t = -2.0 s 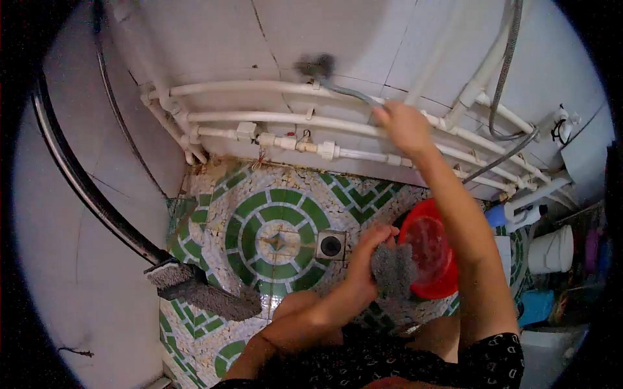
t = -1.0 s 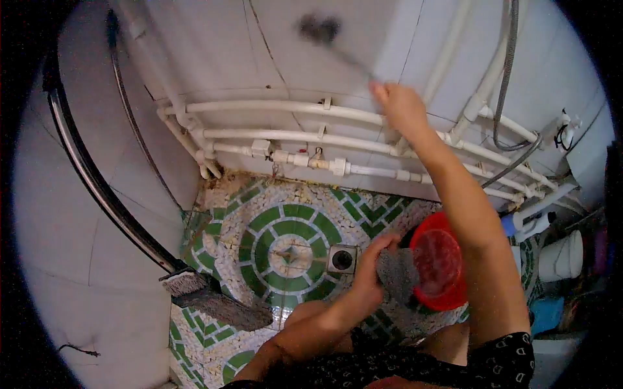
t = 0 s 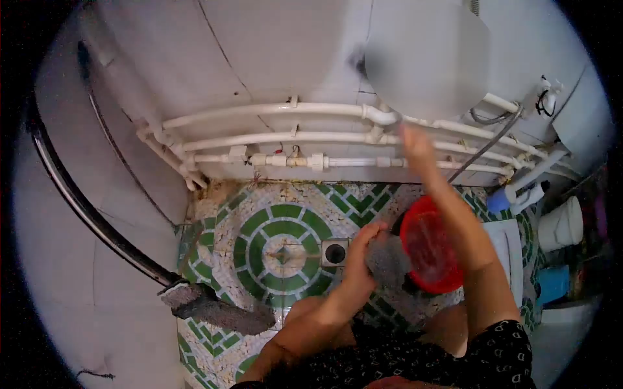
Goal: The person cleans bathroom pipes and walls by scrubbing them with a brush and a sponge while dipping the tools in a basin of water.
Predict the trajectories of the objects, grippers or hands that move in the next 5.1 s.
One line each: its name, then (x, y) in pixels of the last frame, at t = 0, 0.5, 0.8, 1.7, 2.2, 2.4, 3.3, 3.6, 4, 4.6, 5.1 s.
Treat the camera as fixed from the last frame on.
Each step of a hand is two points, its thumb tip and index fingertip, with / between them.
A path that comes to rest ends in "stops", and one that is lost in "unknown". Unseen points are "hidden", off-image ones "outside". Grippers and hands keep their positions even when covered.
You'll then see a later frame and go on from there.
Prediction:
gray long-handled scrub brush: (349, 96) (376, 119) (377, 121) (455, 262) (470, 269) (469, 251) (411, 204) (426, 216) (428, 231) (422, 220) (379, 198)
gray scouring sponge cloth: (387, 260) (393, 262) (392, 257) (404, 257) (413, 263) (411, 267) (350, 195) (341, 186) (338, 181) (338, 181) (329, 192)
left hand: (380, 240)/(383, 228) (379, 227)/(386, 228) (378, 223)/(384, 224) (391, 227)/(398, 226) (401, 232)/(405, 230) (398, 238)/(403, 235) (332, 181)/(338, 182) (324, 163)/(326, 170) (323, 156)/(327, 166) (326, 154)/(328, 162) (317, 171)/(320, 176)
right hand: (399, 137)/(401, 127) (388, 151)/(385, 156) (388, 144)/(388, 158) (470, 278)/(466, 274) (479, 271)/(474, 267) (491, 263)/(491, 261) (439, 228)/(442, 229) (454, 249)/(453, 253) (455, 259)/(455, 266) (450, 250)/(450, 255) (412, 228)/(410, 221)

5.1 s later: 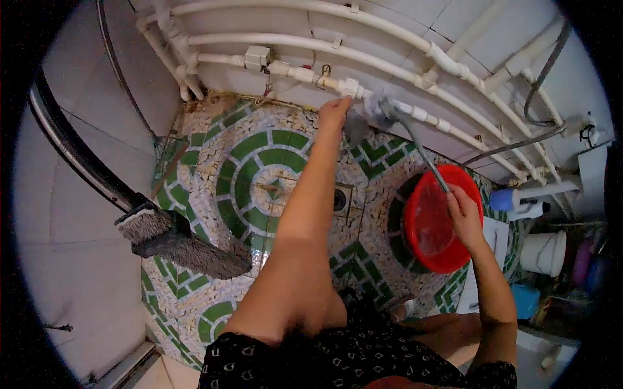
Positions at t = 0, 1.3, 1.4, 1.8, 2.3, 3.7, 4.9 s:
gray long-handled scrub brush: (421, 149) (430, 163) (429, 163) (435, 169) (440, 177) (438, 181) (479, 190)
gray scouring sponge cloth: (356, 126) (355, 124) (355, 123) (326, 123) (328, 115) (355, 122) (359, 116)
left hand: (350, 98)/(351, 106) (350, 94)/(350, 101) (352, 96)/(351, 102) (317, 88)/(324, 96) (318, 87)/(322, 90) (352, 85)/(348, 93) (351, 82)/(352, 97)
right hand: (450, 195)/(447, 187) (455, 214)/(453, 208) (455, 214)/(453, 208) (463, 217)/(459, 211) (466, 227)/(463, 220) (469, 225)/(468, 216) (483, 235)/(487, 210)

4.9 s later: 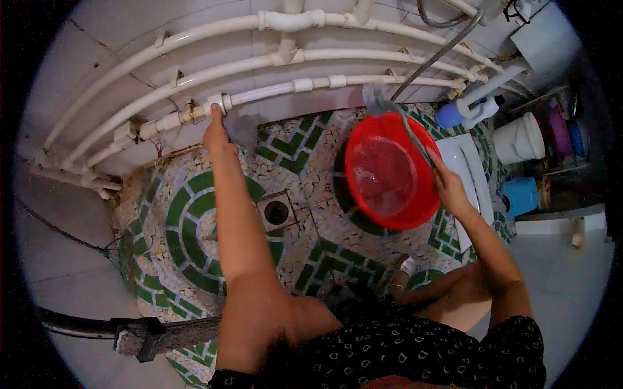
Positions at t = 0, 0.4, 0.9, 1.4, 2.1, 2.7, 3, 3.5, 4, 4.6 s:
gray long-handled scrub brush: (410, 131) (372, 122) (343, 99) (333, 143) (319, 93) (420, 92) (411, 88) (427, 92) (435, 96) (436, 95)
gray scouring sponge cloth: (241, 129) (244, 126) (252, 125) (261, 133) (251, 90) (251, 90) (262, 88) (256, 93) (284, 87) (271, 95)
left hand: (213, 104)/(226, 115) (213, 106)/(228, 115) (212, 105)/(230, 110) (219, 129)/(237, 113) (249, 104)/(251, 85) (250, 103)/(251, 85) (259, 97)/(262, 79) (251, 94)/(253, 82) (284, 93)/(288, 79) (262, 93)/(265, 84)
right hand: (439, 176)/(430, 148) (417, 155)/(397, 130) (397, 136)/(372, 112) (376, 149)/(351, 140) (382, 126)/(356, 103) (453, 116)/(437, 96) (455, 115)/(438, 94) (463, 123)/(451, 101) (466, 129)/(454, 107) (464, 124)/(453, 105)

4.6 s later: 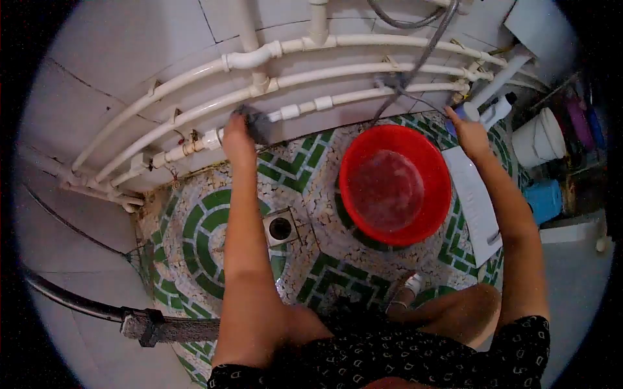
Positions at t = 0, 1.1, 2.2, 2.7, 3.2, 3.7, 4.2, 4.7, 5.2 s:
gray long-handled scrub brush: (425, 102) (262, 122) (298, 119) (314, 113) (279, 116) (259, 121) (426, 212) (391, 158) (290, 122)
gray scouring sponge cloth: (254, 124) (206, 138) (191, 147) (193, 141) (192, 144) (192, 139) (199, 135) (187, 147) (180, 152)
left hand: (245, 124)/(248, 114) (196, 150)/(193, 136) (184, 157)/(178, 145) (190, 151)/(182, 140) (189, 151)/(181, 141) (190, 144)/(179, 136) (199, 146)/(192, 131) (181, 154)/(174, 145) (174, 159)/(166, 155)
right hand: (459, 129)/(445, 110) (314, 128)/(290, 114) (327, 130)/(331, 124) (344, 125)/(351, 119) (310, 119)/(317, 115) (288, 122)/(303, 118) (437, 223)/(439, 226) (422, 177)/(426, 170) (315, 132)/(322, 127)

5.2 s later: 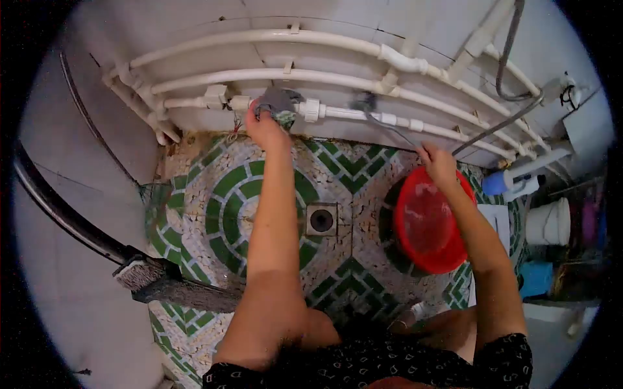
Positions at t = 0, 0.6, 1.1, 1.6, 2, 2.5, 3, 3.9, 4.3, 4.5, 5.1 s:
gray long-handled scrub brush: (393, 129) (337, 110) (375, 118) (455, 148) (483, 164) (491, 143) (479, 138) (454, 250) (438, 120) (476, 143) (452, 140)
gray scouring sponge cloth: (277, 105) (263, 106) (282, 104) (293, 103) (301, 106) (298, 104) (295, 103) (295, 107) (308, 106) (302, 106) (301, 105)
left hand: (267, 109)/(259, 100) (246, 109)/(242, 99) (268, 104)/(261, 95) (279, 101)/(275, 91) (289, 98)/(289, 89) (285, 104)/(280, 91) (281, 102)/(279, 92) (282, 103)/(282, 93) (292, 102)/(289, 93) (286, 104)/(283, 96) (285, 105)/(282, 98)
right hand: (413, 147)/(417, 146) (375, 130)/(375, 128) (406, 135)/(408, 131) (474, 166)/(478, 169) (501, 189)/(503, 189) (499, 165)/(500, 167) (490, 161)/(492, 164) (466, 262)/(469, 263) (471, 156)/(474, 161) (490, 169)/(490, 176) (473, 163)/(480, 162)

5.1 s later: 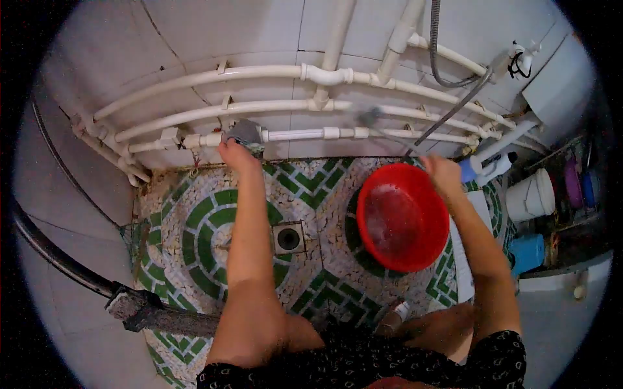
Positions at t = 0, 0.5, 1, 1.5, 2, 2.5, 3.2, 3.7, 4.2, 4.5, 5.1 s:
gray long-handled scrub brush: (397, 140) (363, 139) (346, 140) (319, 128) (335, 144) (378, 129) (338, 145) (352, 135) (335, 156) (348, 156) (362, 147)
gray scouring sponge cloth: (245, 135) (245, 135) (244, 135) (245, 135) (245, 135) (245, 135) (245, 134) (252, 136) (274, 147) (278, 161) (282, 156)
left hand: (231, 137)/(228, 131) (232, 136)/(228, 130) (230, 138)/(226, 131) (233, 137)/(230, 130) (232, 137)/(229, 131) (231, 138)/(227, 131) (235, 138)/(229, 130) (245, 139)/(237, 130) (261, 157)/(260, 147) (264, 169)/(260, 159) (268, 164)/(265, 154)
right hand: (423, 159)/(432, 156) (389, 161)/(402, 166) (359, 163)/(363, 165) (340, 161)/(345, 169) (361, 158)/(374, 161) (401, 148)/(413, 154) (332, 172)/(324, 197) (350, 156)/(340, 181) (329, 183)/(320, 208) (345, 177)/(333, 199) (344, 170)/(340, 183)

